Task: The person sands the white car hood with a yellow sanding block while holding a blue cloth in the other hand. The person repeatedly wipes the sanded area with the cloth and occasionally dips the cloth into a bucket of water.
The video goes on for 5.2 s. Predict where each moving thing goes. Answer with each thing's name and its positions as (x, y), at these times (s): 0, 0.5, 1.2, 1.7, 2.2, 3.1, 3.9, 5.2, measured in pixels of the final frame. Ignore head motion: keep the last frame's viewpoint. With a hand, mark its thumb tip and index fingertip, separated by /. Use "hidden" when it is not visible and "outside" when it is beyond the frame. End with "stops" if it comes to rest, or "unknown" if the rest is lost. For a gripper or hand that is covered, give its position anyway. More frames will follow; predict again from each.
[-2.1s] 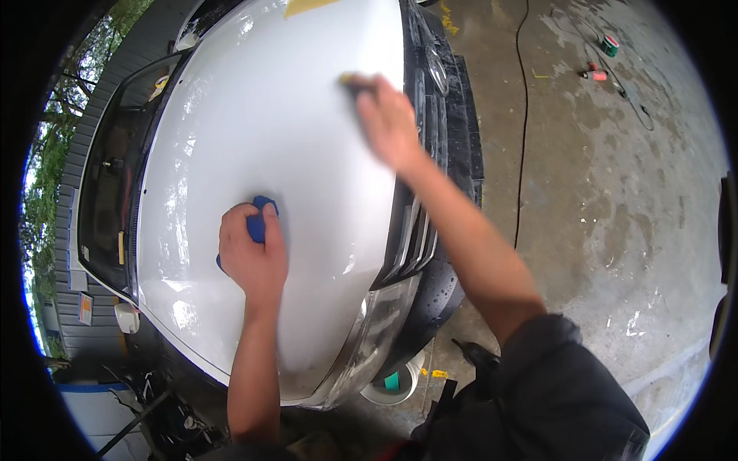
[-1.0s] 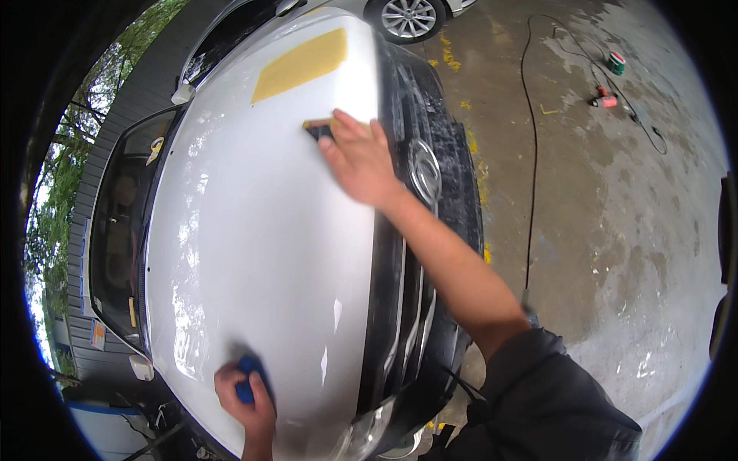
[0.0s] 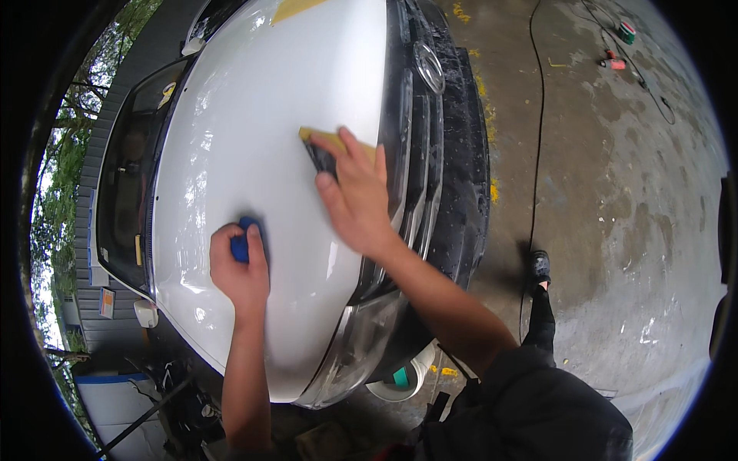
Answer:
blue cloth: (243, 240) (247, 233) (243, 243) (238, 245) (236, 257) (234, 258) (236, 247) (240, 238)
yellow and black sandpaper: (332, 152) (328, 91) (309, 255) (309, 221) (317, 155) (320, 144) (350, 3) outside
left hand: (250, 228)/(241, 232) (260, 219)/(246, 223) (253, 230)/(243, 235) (248, 230)/(236, 236) (244, 244)/(232, 251) (242, 249)/(232, 255) (246, 238)/(233, 244) (251, 229)/(238, 234)
right hand: (317, 177)/(317, 147) (321, 103)/(326, 86) (305, 296)/(283, 259) (307, 247)/(287, 212) (311, 179)/(298, 164) (328, 197)/(298, 159) (342, 9)/(343, 4) outside

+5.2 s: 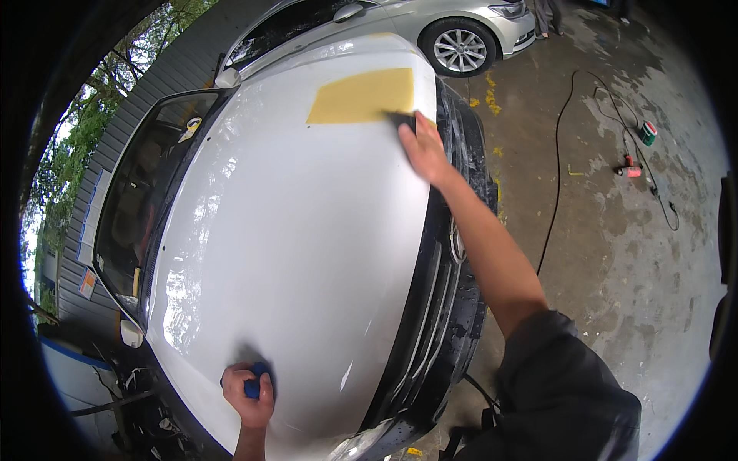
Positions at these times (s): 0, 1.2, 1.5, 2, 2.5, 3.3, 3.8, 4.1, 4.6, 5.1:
blue cloth: (255, 381) (251, 389) (255, 382) (251, 387) (251, 389) (251, 388) (246, 375) (258, 313) (323, 236) (241, 386)
yellow and black sandpaper: (401, 121) (345, 333) (369, 228) (352, 291) (348, 327) (353, 294) (373, 229) (350, 300) (378, 276) (340, 332)
left hand: (264, 375)/(253, 378) (262, 381)/(249, 385) (266, 374)/(253, 378) (262, 379)/(249, 384) (261, 380)/(248, 384) (261, 379)/(248, 382) (260, 378)/(225, 373) (274, 326)/(247, 314) (339, 255)/(313, 245) (247, 390)/(226, 384)
right hand: (398, 129)/(402, 114) (347, 344)/(332, 329) (371, 246)/(362, 225) (358, 306)/(342, 287) (367, 347)/(345, 327) (368, 312)/(345, 294) (382, 241)/(366, 224) (358, 317)/(335, 305) (364, 305)/(349, 284) (360, 351)/(336, 339)

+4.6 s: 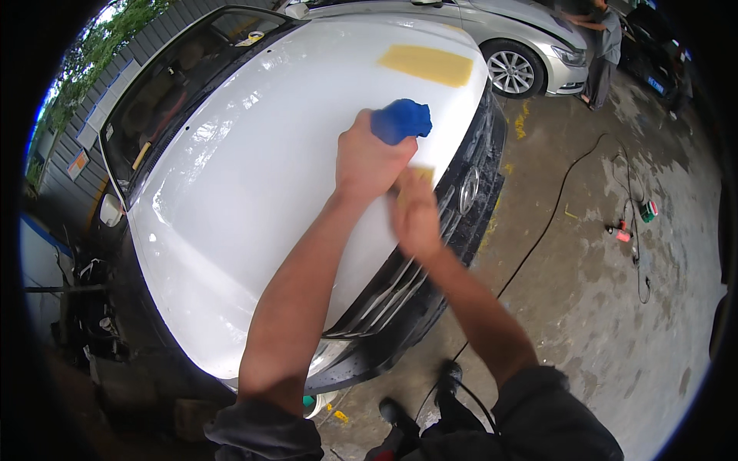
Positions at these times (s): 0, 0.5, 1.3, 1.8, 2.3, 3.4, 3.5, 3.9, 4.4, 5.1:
blue cloth: (400, 121) (238, 244) (244, 239) (246, 236) (240, 243) (236, 246) (234, 250) (233, 247) (237, 241) (219, 272)
yellow and black sandpaper: (417, 179) (366, 213) (404, 167) (401, 183) (351, 215) (344, 229) (353, 218) (372, 203) (394, 166) (297, 290)
left hand: (409, 137)/(385, 127) (242, 250)/(224, 237) (250, 243)/(230, 230) (252, 245)/(232, 230) (246, 251)/(225, 235) (244, 256)/(223, 238) (243, 256)/(222, 239) (241, 256)/(221, 238) (247, 248)/(227, 233) (229, 281)/(209, 263)
right hand: (394, 200)/(392, 175) (375, 238)/(360, 218) (407, 182)/(396, 161) (396, 203)/(385, 181) (359, 224)/(351, 205) (344, 241)/(341, 209) (349, 232)/(347, 200) (370, 214)/(368, 186) (374, 186)/(381, 164) (300, 300)/(300, 267)

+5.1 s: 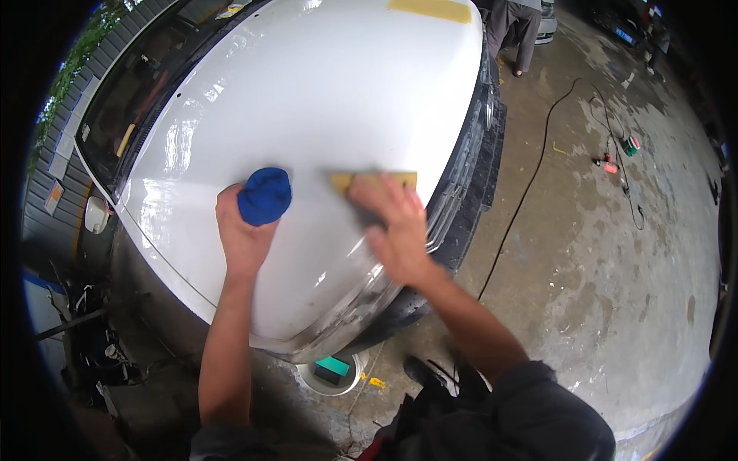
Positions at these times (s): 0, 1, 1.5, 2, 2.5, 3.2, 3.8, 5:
blue cloth: (264, 196) (293, 247) (284, 383) (350, 362) (303, 360) (164, 331) (231, 188) (268, 119)
yellow and black sandpaper: (372, 191) (410, 153) (340, 163) hidden hidden (346, 170) (326, 242) (223, 213)
left hand: (276, 205)/(251, 186) (295, 272)/(265, 258) (282, 381)/(281, 389) (347, 364)/(336, 362) (358, 368)/(357, 365) (157, 340)/(149, 321) (236, 182)/(211, 166) (214, 285)/(194, 272)
right hand: (376, 205)/(376, 164) (405, 192)/(403, 168) (349, 153)/(359, 144) unknown

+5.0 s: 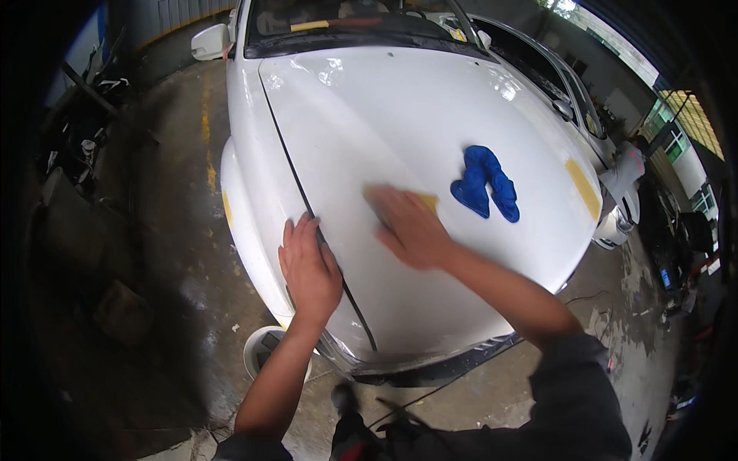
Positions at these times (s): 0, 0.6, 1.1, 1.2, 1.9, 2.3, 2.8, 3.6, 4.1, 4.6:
yellow and black sandpaper: (398, 206) (440, 272) (417, 242) (461, 301) (491, 311) (496, 311) (490, 318) (481, 330) (444, 327) (414, 325)
left hand: (321, 247)/(315, 218) (312, 255)/(305, 233) (317, 255)/(312, 234) (317, 264)/(312, 244) (323, 266)/(320, 248) (315, 265)/(310, 247) (326, 263)/(320, 245) (334, 267)/(329, 248) (340, 261)/(334, 242) (341, 260)/(334, 241)
right hand: (382, 238)/(381, 197) (428, 302)/(418, 257) (412, 273)/(404, 232) (451, 328)/(439, 288) (453, 336)/(464, 300) (458, 333)/(467, 300) (461, 340)/(455, 325) (457, 345)/(439, 339) (434, 342)/(410, 337) (418, 344)/(387, 340)

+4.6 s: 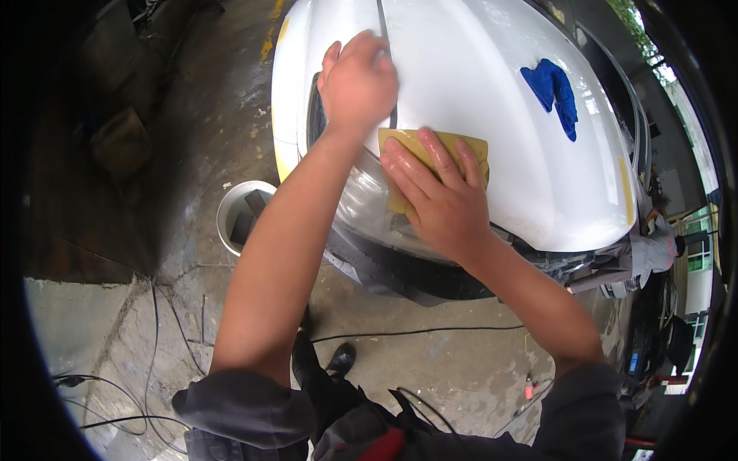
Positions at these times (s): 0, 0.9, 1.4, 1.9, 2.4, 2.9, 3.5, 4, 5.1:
yellow and black sandpaper: (431, 166) (461, 170) (498, 184) (469, 165) (435, 144) (451, 170) (485, 198) (446, 173) (500, 203)
right hand: (425, 201)/(393, 167) (447, 202)/(427, 163) (457, 202)/(450, 157) (438, 189)/(426, 146) (412, 180)/(390, 136) (436, 209)/(418, 172) (456, 212)/(433, 184) (435, 205)/(413, 174) (473, 221)/(455, 188)

